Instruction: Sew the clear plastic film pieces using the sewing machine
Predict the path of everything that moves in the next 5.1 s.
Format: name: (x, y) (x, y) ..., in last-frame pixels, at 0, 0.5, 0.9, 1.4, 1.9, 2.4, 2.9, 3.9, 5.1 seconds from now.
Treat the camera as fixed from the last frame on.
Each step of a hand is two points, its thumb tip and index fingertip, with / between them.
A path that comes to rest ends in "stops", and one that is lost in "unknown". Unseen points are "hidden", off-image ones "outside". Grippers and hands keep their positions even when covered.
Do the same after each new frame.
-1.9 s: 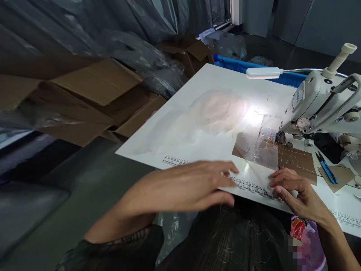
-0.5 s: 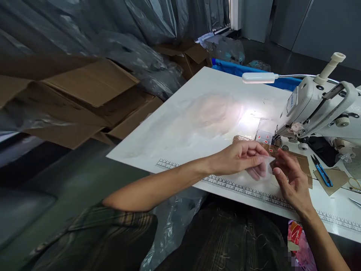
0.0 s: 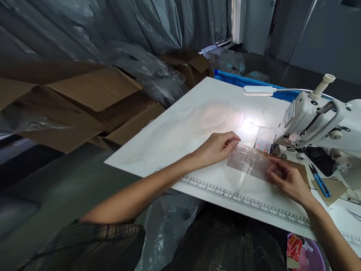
clear plastic film piece: (249, 164) (256, 160) (258, 165) (261, 169) (260, 169) (258, 159) (261, 160) stops
left hand: (236, 143)/(239, 145) (260, 131)/(264, 131) (264, 135)/(268, 137) (261, 163)/(262, 166) (262, 158)/(260, 160) (267, 142)/(271, 133) (259, 166)/(258, 169) (263, 170)/(259, 170) (262, 169)/(262, 171)
right hand: (267, 171)/(264, 160) (279, 162)/(274, 158) (282, 161)/(277, 157) (280, 162)/(275, 159) (268, 167)/(267, 175) (269, 160)/(267, 156) (274, 162)/(265, 156) (273, 167)/(267, 159) (278, 170)/(267, 160)

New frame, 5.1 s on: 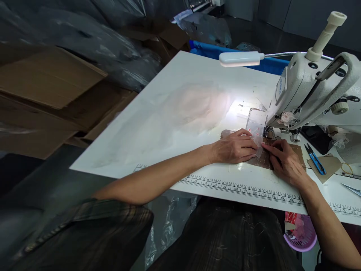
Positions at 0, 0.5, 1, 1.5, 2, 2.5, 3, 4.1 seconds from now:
left hand: (255, 154)/(256, 156) (256, 154)/(255, 156) (256, 158)/(255, 142) (256, 156)/(252, 143) (257, 160)/(256, 140) (262, 151)/(254, 141) (260, 141)/(262, 134) (258, 142)/(263, 136)
right hand: (272, 154)/(260, 144) (268, 159)/(257, 152) (268, 159)/(257, 152) (268, 158)/(257, 152) (268, 159)/(257, 152) (268, 158)/(256, 152) (268, 153)/(258, 145) (268, 152)/(258, 144)

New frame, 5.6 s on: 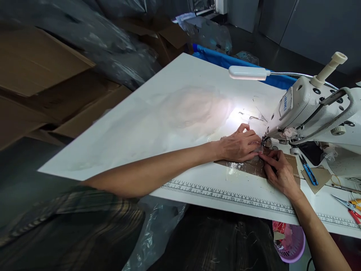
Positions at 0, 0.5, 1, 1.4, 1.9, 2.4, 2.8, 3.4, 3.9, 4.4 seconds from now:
left hand: (258, 151)/(258, 148) (257, 151)/(258, 150) (257, 147)/(260, 145) (257, 144)/(259, 143) (259, 141)/(259, 145) (258, 150)/(256, 153) (257, 152)/(256, 154) (256, 155)/(255, 156) (256, 157)/(257, 155) (255, 157)/(256, 151)
right hand: (266, 162)/(256, 155) (266, 161)/(257, 153) (263, 159)/(258, 147) (273, 157)/(269, 147) (267, 157)/(261, 152) (264, 162)/(256, 154) (266, 160)/(258, 152) (268, 158)/(259, 149) stops

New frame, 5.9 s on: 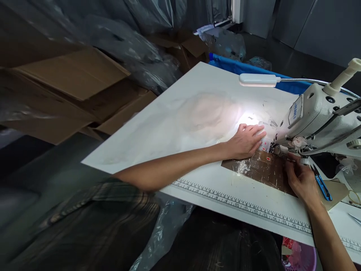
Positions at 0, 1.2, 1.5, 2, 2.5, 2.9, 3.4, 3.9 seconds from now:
clear plastic film piece: hidden (225, 114) (211, 120) (235, 145) (251, 160) (249, 164) (252, 163) (254, 210)
left hand: (261, 141)/(267, 136) (225, 104)/(230, 105) (211, 121)/(209, 119) (234, 138)/(235, 140) (243, 152)/(244, 146) (221, 108)/(226, 107) (252, 150)/(250, 152) (271, 197)/(268, 200)
right hand: (286, 161)/(285, 156) (279, 169)/(276, 160) (278, 168)/(275, 160) (280, 167)/(276, 159) (270, 178)/(261, 172) (268, 182)/(258, 185) (280, 172)/(270, 170) (276, 183)/(261, 157)

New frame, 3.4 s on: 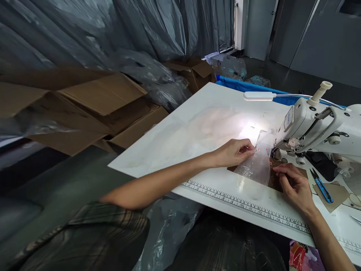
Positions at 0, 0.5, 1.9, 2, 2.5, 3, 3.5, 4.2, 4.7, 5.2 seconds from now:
clear plastic film piece: (255, 166) (258, 203) (215, 121) (215, 123) (203, 127) (203, 127) hidden hidden hidden hidden
clear plastic film piece: hidden hidden hidden hidden (177, 152) (167, 133) (263, 174) (257, 158) (262, 159) (264, 163)
left hand: (254, 154)/(253, 156) (272, 188)/(270, 193) (226, 103)/(228, 103) (224, 111)/(228, 107) (185, 147)/(180, 144) (163, 111)/(170, 125) (259, 177)/(259, 175) (249, 149)/(253, 142) (272, 136)/(272, 138) (264, 175)/(268, 163)
right hand: (280, 174)/(271, 172) (276, 178)/(263, 159) (256, 165)/(254, 160) (257, 166)/(255, 162) (257, 169)/(253, 164) (255, 168)/(253, 164) (279, 164)/(275, 163) (271, 167)/(270, 170) (277, 160)/(273, 166) (272, 166)/(273, 165)

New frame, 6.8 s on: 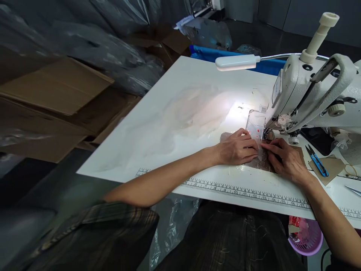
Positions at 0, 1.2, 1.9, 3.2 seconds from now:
clear plastic film piece: (257, 151) (258, 148) (254, 147) (256, 142)
left hand: (257, 154)/(253, 155) (257, 153)/(254, 155) (254, 140)/(251, 141) (258, 143)/(261, 135)
right hand: (270, 152)/(259, 145) (274, 152)/(264, 147) (268, 159)/(258, 154) (268, 155)/(259, 148)

